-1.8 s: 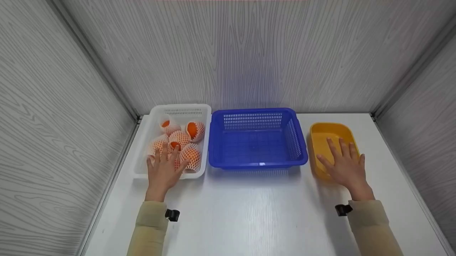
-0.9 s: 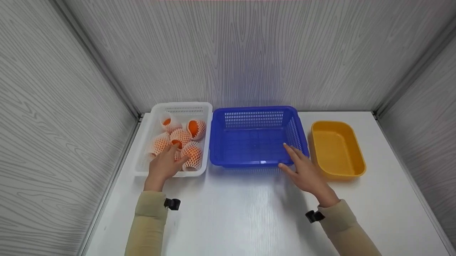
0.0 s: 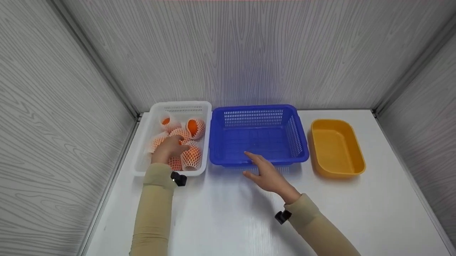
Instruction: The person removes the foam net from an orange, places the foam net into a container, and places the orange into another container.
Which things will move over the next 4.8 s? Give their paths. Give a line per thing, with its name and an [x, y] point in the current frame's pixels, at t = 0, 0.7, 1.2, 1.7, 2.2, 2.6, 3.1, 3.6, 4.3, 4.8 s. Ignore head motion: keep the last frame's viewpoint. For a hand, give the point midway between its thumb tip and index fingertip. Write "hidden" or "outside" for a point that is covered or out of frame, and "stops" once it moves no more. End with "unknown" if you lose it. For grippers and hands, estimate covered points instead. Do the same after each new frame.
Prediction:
orange: [191, 154] [191, 154] [194, 152] [193, 153] [190, 145] [202, 140] [224, 145] [242, 157] [253, 175] [254, 187]
white foam net: [191, 156] [191, 156] [195, 154] [194, 154] [191, 148] [204, 141] [225, 148] [242, 159] [253, 177] [254, 188]
left hand: [184, 139] [191, 144] [192, 149] [192, 148] [190, 139] [202, 135] [224, 140] [239, 153] [247, 170] [249, 184]
right hand: [240, 159] [226, 166] [221, 170] [223, 170] [229, 167] [231, 162] [238, 147] [247, 148] [257, 167] [255, 179]

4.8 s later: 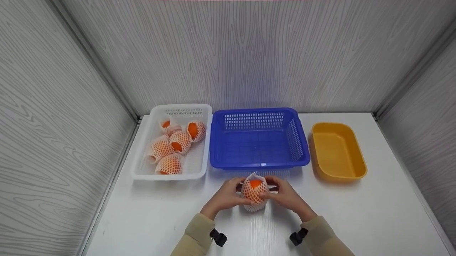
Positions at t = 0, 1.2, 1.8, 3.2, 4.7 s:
orange: [255, 191] [255, 198] [252, 201] [252, 204] [251, 205]

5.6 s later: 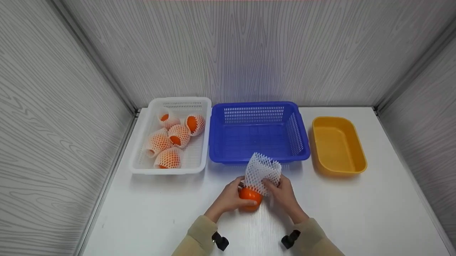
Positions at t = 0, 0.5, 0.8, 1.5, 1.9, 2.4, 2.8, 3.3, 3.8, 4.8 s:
orange: [250, 198] [250, 198] [250, 198] [250, 198] [250, 198] [251, 198] [250, 198] [251, 188] [243, 170] [233, 134]
white foam net: [261, 174] [286, 154] [310, 143] [337, 135] [332, 141] [334, 143] stops
left hand: [250, 186] [251, 192] [250, 192] [250, 193] [251, 193] [251, 193] [251, 193] [252, 183] [244, 165] [233, 129]
right hand: [261, 173] [286, 155] [311, 142] [338, 133] [336, 140] [340, 140] [332, 138] [318, 136] [307, 144] [304, 148]

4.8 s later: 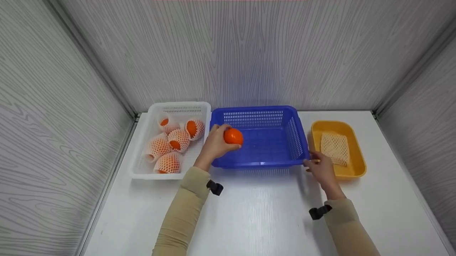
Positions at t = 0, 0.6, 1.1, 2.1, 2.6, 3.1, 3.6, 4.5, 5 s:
orange: [233, 138] [231, 137] [228, 144] [233, 153] [240, 153] stops
left hand: [233, 133] [231, 132] [227, 139] [233, 145] [231, 141] [218, 140] [192, 141] [171, 154] [171, 158]
right hand: [304, 152] [303, 152] [303, 152] [303, 152] [303, 147] [288, 148] [257, 156] [220, 168] [208, 174]

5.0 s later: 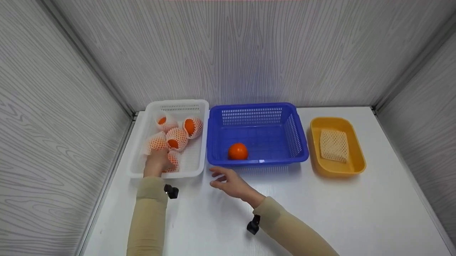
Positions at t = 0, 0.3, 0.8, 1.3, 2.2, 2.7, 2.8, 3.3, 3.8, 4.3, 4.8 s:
orange: [169, 161] [169, 161] [170, 159] [172, 153] [221, 152] [244, 163] [246, 166] [252, 185] [251, 193] [251, 195] [249, 198]
white foam net: [171, 161] [172, 160] [172, 158] [174, 151] [223, 148] [245, 158] [246, 161] [251, 183] [251, 192] [250, 193] [249, 195]
left hand: [170, 156] [170, 155] [171, 154] [173, 144] [219, 147] [236, 160] [237, 161] [243, 177] [245, 187] stops
right hand: [206, 173] [205, 175] [204, 175] [207, 173] [229, 150] [244, 154] [246, 157] [251, 176] [250, 187] stops

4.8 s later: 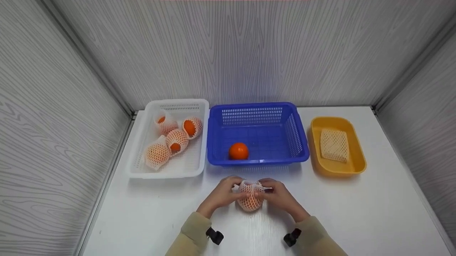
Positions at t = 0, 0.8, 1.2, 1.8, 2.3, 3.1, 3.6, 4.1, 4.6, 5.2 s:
white foam net: [250, 196] [252, 197] [252, 197] [253, 197] [252, 195] [251, 192] [252, 191] [256, 180] [260, 174] [285, 157]
right hand: [251, 187] [252, 187] [252, 184] [255, 185] [252, 186] [254, 182] [252, 186] [255, 179] [261, 172] [286, 155]

